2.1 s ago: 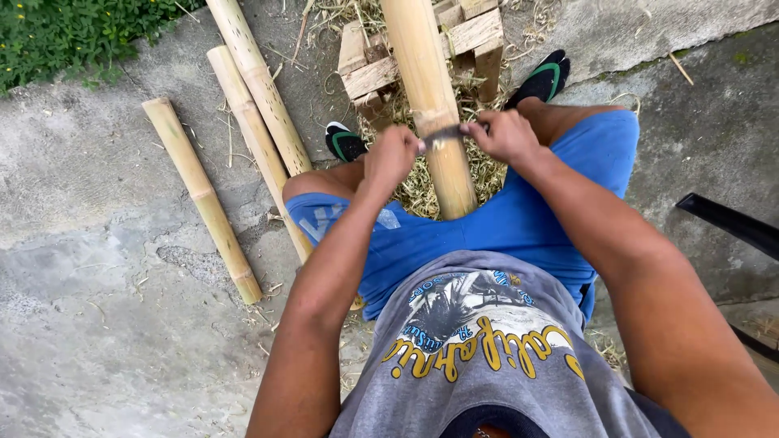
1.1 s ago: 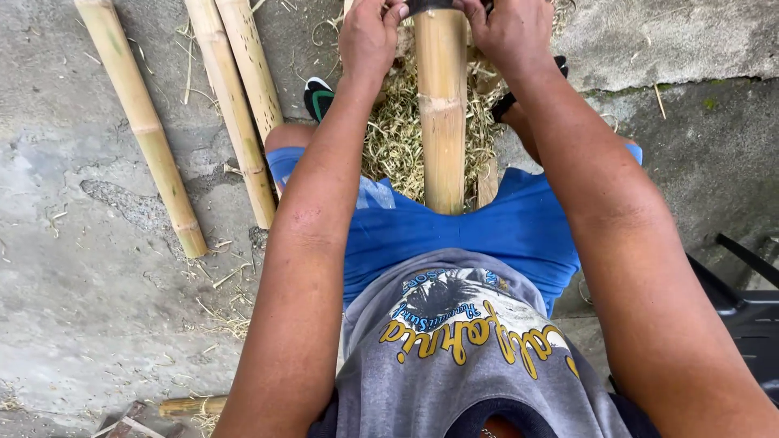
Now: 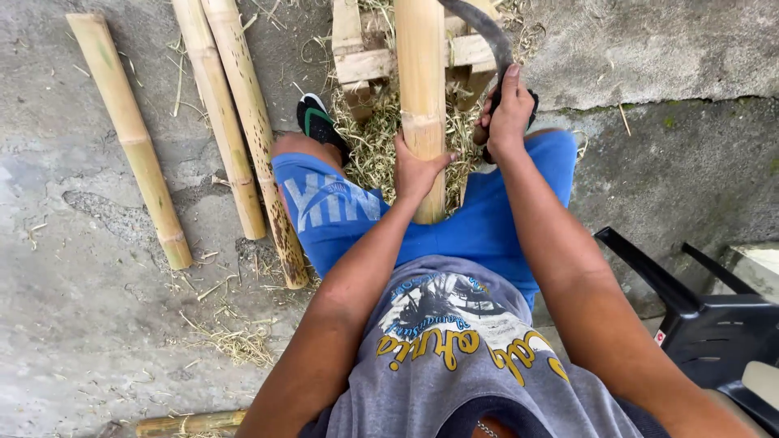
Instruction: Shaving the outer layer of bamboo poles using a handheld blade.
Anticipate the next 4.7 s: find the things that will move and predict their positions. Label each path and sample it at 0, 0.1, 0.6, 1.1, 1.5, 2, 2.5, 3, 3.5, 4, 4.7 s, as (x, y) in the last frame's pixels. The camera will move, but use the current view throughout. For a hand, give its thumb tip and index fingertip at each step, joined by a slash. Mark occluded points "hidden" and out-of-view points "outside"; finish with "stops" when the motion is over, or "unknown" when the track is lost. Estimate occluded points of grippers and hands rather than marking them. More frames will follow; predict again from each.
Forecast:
curved sickle blade: (499, 46) (495, 38) (435, 70) outside outside (430, 27) (438, 135) (434, 7) (430, 7) (441, 116) outside
left hand: (452, 159)/(406, 134) (445, 168)/(409, 140) (438, 155)/(400, 119) outside outside (390, 24)/(384, 32) (405, 132)/(400, 136) (399, 4)/(391, 8) (393, 7)/(383, 14) (406, 117)/(401, 123) outside/(378, 0)
right hand: (514, 70)/(492, 96) (513, 59)/(490, 86) (464, 76)/(470, 98) outside/(456, 13) outside (442, 28)/(464, 42) (453, 131)/(467, 137) (454, 10)/(466, 34) (445, 7)/(464, 26) (459, 116)/(469, 125) outside

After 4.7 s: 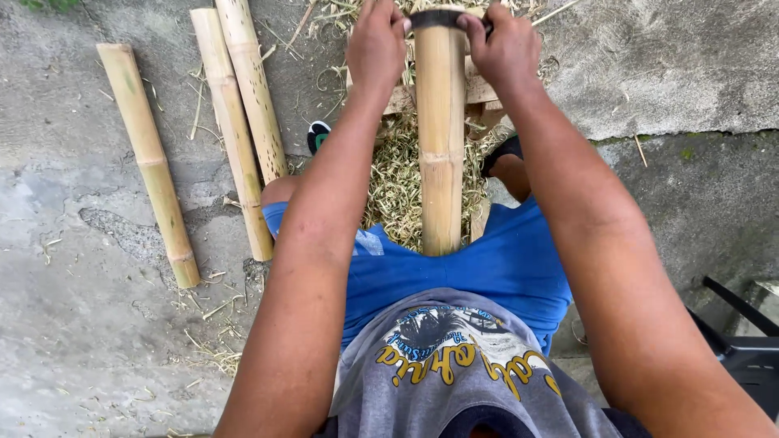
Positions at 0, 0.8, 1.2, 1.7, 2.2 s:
curved sickle blade: (444, 17) (451, 180) (488, 123) (493, 95) (445, 110)
thick pale bamboo pole: (441, 131) (441, 131) (441, 131) (422, 136) (436, 102)
left hand: (404, 18)/(395, 24) (416, 182)/(412, 184) (434, 175)/(391, 150) (437, 211)/(432, 182) (438, 149)/(405, 115)
right hand: (465, 16)/(484, 26) (465, 178)/(483, 185) (508, 149)/(495, 170) (520, 122)/(499, 144) (460, 119)/(478, 131)

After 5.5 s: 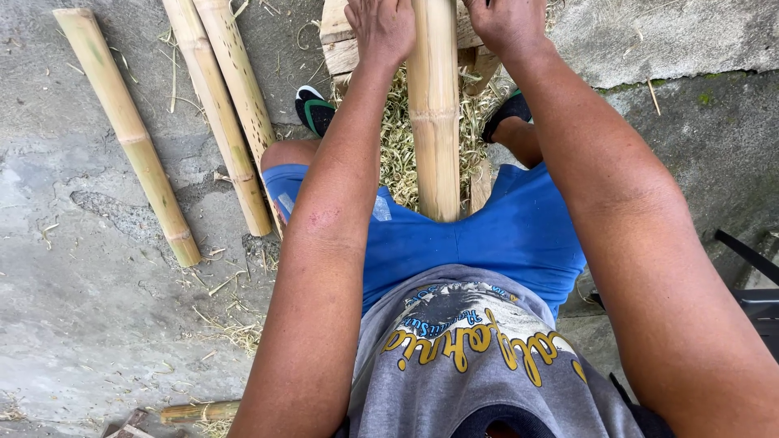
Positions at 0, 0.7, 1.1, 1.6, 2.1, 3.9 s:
curved sickle blade: hidden (448, 20) (451, 49) (454, 102) (456, 183) outside
left hand: outside (413, 14)/(401, 11) (413, 43)/(407, 42) (421, 93)/(414, 98) (428, 172)/(421, 172) outside/(405, 2)

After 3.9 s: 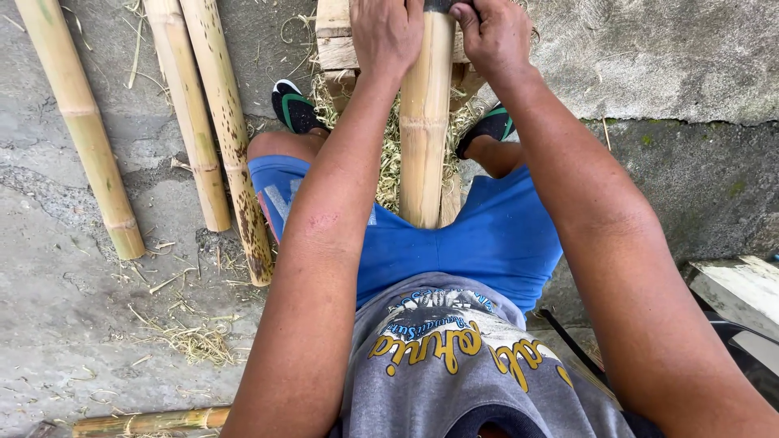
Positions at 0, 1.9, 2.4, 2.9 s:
curved sickle blade: (442, 4) hidden (448, 23) (438, 139)

